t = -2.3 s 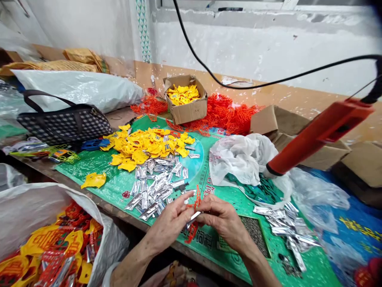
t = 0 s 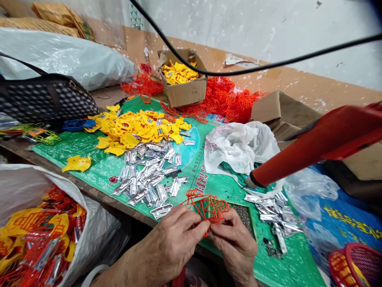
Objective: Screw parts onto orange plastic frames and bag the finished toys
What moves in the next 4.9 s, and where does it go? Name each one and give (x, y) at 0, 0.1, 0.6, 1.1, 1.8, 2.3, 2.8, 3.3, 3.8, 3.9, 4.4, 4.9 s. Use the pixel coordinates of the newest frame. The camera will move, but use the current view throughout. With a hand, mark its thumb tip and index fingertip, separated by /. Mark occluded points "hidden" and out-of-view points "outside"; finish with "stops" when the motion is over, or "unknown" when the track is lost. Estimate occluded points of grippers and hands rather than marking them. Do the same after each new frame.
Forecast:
left hand: (198, 236)/(215, 225) (198, 236)/(215, 225) (198, 237)/(211, 227) (195, 236)/(209, 230) (184, 219)/(192, 215) (189, 218)/(199, 218) (193, 215)/(202, 217) (192, 218)/(203, 221) (190, 220)/(205, 210) (191, 221)/(205, 214) (194, 226)/(204, 228) (194, 231)/(205, 230)
right hand: (211, 237)/(213, 230) (211, 237)/(214, 232) (209, 236)/(212, 232) (208, 231)/(207, 223) (213, 225)/(211, 217) (211, 223)/(211, 217) (213, 220)/(212, 216) (213, 223)/(211, 218) (211, 225)/(210, 219) (211, 225)/(210, 219) (209, 228)/(208, 224) (212, 230)/(208, 227)

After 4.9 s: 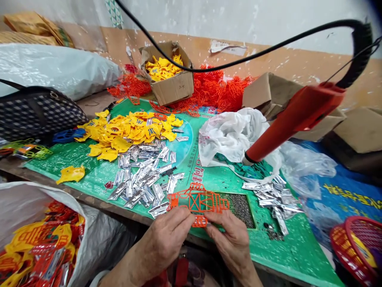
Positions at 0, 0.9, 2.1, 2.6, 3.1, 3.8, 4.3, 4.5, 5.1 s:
orange plastic lattice frame: (198, 203) (201, 211) (188, 216) (191, 216) (190, 216) (190, 215) (190, 218) stops
red electric screwdriver: (294, 121) (294, 121) (265, 125) (262, 162) (263, 164) (279, 160) (283, 167) (280, 165) (277, 166)
small silver plate: hidden (202, 235) (191, 203) stops
left hand: (189, 226)/(200, 224) (192, 236)/(198, 246) (199, 211)/(203, 205) (200, 209)/(201, 201) unknown
right hand: (209, 223)/(204, 220) (206, 236)/(204, 237) (226, 151)/(234, 145) (221, 177)/(227, 175) (221, 178)/(227, 176) (228, 176)/(232, 175) (212, 186)/(222, 179) (209, 185)/(219, 179) (205, 187)/(212, 184)

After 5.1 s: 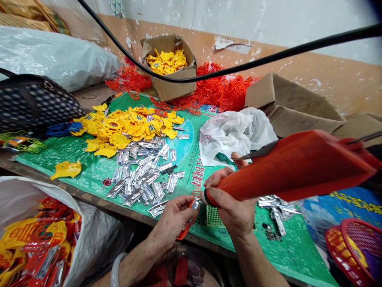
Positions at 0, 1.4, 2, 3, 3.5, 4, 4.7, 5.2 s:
orange plastic lattice frame: (190, 218) (192, 207) (192, 211) (192, 214) stops
red electric screwdriver: (288, 169) (267, 167) (266, 166) (264, 165) (265, 165) (269, 167) (267, 165) (271, 164)
small silver plate: (195, 203) (188, 199) (190, 200) (194, 202) stops
left hand: (200, 211)/(203, 205) (193, 195)/(190, 195) (195, 195)/(189, 197) (198, 196)/(195, 195) stops
right hand: (209, 188)/(217, 184) (222, 180)/(229, 177) (222, 179)/(228, 178) (221, 178)/(226, 177) (220, 179)/(226, 177) (222, 178)/(228, 177) (222, 176)/(227, 176) (223, 175)/(229, 174)

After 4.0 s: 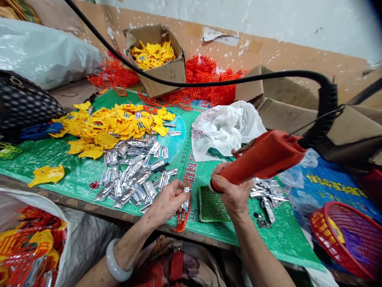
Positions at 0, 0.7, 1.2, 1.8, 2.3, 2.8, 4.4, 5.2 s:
orange plastic lattice frame: (184, 211) (185, 212) (185, 212) (182, 216) (182, 217) (182, 218) (183, 219) (187, 210)
red electric screwdriver: (257, 159) (255, 157) (258, 156) (266, 168) (262, 164) (264, 166) (276, 175) (259, 120)
small silver plate: (186, 199) (188, 200) (186, 199) (185, 202) (185, 204) (185, 204) (185, 205) (176, 209)
left hand: (191, 192)/(188, 192) (190, 193)/(187, 193) (190, 193)/(186, 194) (192, 195)/(186, 197) (191, 196)/(184, 197) (191, 196)/(186, 196) (193, 198)/(187, 198) (184, 206)/(183, 186)
right hand: (212, 174)/(218, 172) (212, 172)/(217, 171) (213, 170)/(219, 169) (201, 193)/(215, 168) (191, 194)/(198, 188) (190, 196)/(196, 193) (192, 199)/(199, 198) (222, 169)/(240, 148)

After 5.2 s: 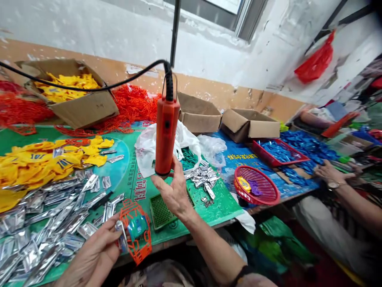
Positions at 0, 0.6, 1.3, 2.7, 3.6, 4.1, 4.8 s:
orange plastic lattice frame: (135, 231) (133, 263) (134, 269) (121, 259) (128, 238) (127, 238) (127, 234)
red electric screwdriver: (167, 134) (187, 124) stops
small silver plate: (122, 237) (115, 279) hidden hidden hidden hidden hidden
small silver plate: hidden (212, 189) (146, 234) (123, 255) (127, 247) (127, 247) (130, 244)
left hand: (130, 228)/(130, 210) (127, 245)/(130, 232) (127, 243)/(130, 239) (120, 247)/(132, 237) (116, 244)/(132, 231) (122, 239)/(137, 232) (124, 240)/(135, 230)
right hand: (154, 177)/(166, 156) (217, 193)/(214, 192) (137, 252)/(147, 238) (124, 257)/(115, 257) (135, 249)/(129, 241) (136, 246)/(128, 240) (141, 242)/(137, 233)

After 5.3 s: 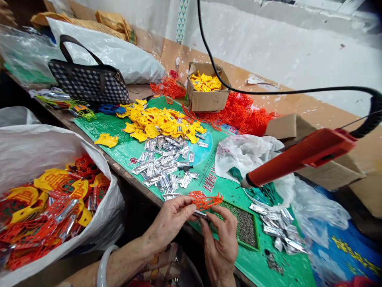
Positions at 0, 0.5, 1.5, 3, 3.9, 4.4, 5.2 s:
orange plastic lattice frame: (204, 201) (201, 202) (203, 207) (198, 222) (195, 222) (194, 222) (208, 209)
small silver plate: (200, 214) (199, 216) hidden (195, 243) (194, 226) (193, 219) (211, 202)
left hand: (200, 206)/(205, 203) (199, 219)/(203, 217) (196, 222)/(204, 223) (194, 244)/(198, 259) unknown
right hand: (208, 220)/(206, 215) (210, 222)/(209, 217) (214, 229)/(208, 218) (205, 245)/(199, 240) (331, 265)/(336, 283) unknown

